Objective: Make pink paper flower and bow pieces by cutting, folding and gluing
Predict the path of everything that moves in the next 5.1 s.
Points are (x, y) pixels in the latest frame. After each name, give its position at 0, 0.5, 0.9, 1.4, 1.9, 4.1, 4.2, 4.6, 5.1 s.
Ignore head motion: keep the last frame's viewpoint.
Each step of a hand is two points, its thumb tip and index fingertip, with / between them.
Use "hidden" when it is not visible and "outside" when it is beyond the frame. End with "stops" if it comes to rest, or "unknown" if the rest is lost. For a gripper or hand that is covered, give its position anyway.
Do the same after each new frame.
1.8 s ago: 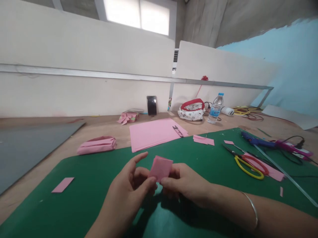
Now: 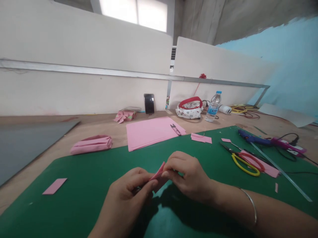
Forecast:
folded pink paper pieces: (159, 176) (164, 185) (160, 185) (159, 177) (158, 180) hidden (134, 168) stops
scissors with yellow and red handles: (241, 159) (241, 159) (241, 159) (241, 159) (241, 159) (225, 130) (196, 143) (164, 173) (165, 178)
right hand: (165, 171)/(164, 178) (165, 179)/(163, 170) (160, 186)/(169, 183) (160, 181)/(174, 183) (155, 191)/(162, 201) (211, 135)/(205, 125) (189, 151)/(181, 136) (160, 190)/(155, 168) (160, 202)/(156, 176)

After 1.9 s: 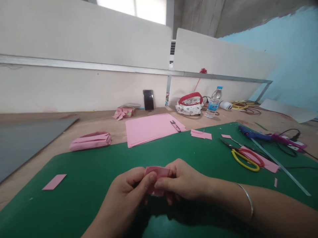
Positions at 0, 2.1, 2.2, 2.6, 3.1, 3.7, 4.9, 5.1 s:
folded pink paper pieces: (157, 176) hidden (132, 164) (133, 165) stops
scissors with yellow and red handles: (241, 155) (225, 125) (193, 139) (159, 168) (162, 173) (162, 174) stops
right hand: (154, 187)/(161, 196) (211, 131)/(205, 121) (188, 146)/(181, 132) (159, 186)/(154, 164) (159, 197)/(155, 172) (157, 200)/(156, 175) (154, 200)/(162, 181) (152, 198)/(163, 180)

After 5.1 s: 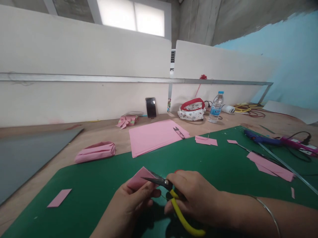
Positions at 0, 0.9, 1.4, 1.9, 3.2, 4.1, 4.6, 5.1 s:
folded pink paper pieces: (141, 179) (142, 180) (143, 182) (147, 186) (152, 196) (152, 198) (153, 199) (151, 198)
scissors with yellow and red handles: (172, 192) (176, 189) (177, 187) (177, 190) (180, 195) stops
left hand: (158, 183)/(156, 186) (158, 179)/(159, 187) (157, 179)/(158, 191) (160, 184)/(160, 199) (159, 197)/(163, 209) (158, 204)/(163, 214) (153, 209)/(160, 218) (159, 204)/(163, 214)
right hand: (161, 214)/(171, 193) (167, 203)/(175, 187) (168, 205)/(173, 186) (167, 213)/(173, 189) (175, 227)/(178, 196) (175, 222)/(181, 195) (177, 221)/(183, 195) (176, 211)/(184, 199)

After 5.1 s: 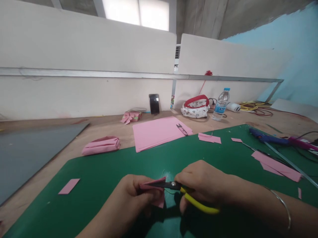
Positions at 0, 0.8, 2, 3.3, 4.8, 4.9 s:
folded pink paper pieces: (154, 190) (159, 203) (127, 160) hidden (154, 173) (154, 173)
scissors with yellow and red handles: (181, 189) (181, 194) (206, 135) (228, 143) stops
left hand: (162, 197)/(165, 206) (162, 208)/(160, 217) (138, 157)/(136, 157) unknown
right hand: (178, 204)/(186, 193) (177, 217)/(186, 194) (204, 139)/(203, 133) unknown

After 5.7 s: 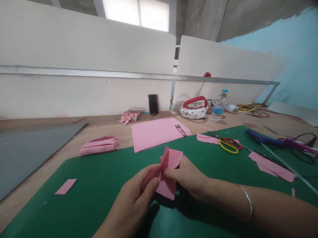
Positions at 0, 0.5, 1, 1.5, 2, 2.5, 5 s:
folded pink paper pieces: (166, 173) (160, 182) (158, 181) (160, 187) (158, 185) (154, 182) (161, 184)
scissors with yellow and red handles: (226, 143) (226, 143) (226, 143) (226, 143) (226, 143) (226, 143) (186, 158)
left hand: (161, 176)/(163, 166) (160, 174)/(163, 170) (157, 173)/(158, 164) (161, 179)/(158, 170) (161, 183)/(158, 172) (162, 180)/(159, 177) (159, 180)/(160, 184)
right hand: (164, 175)/(162, 168) (165, 183)/(160, 172) (164, 177)/(160, 167) (168, 174)/(160, 176) (166, 180)/(164, 182) (165, 179)/(164, 184) (181, 176)/(174, 158)

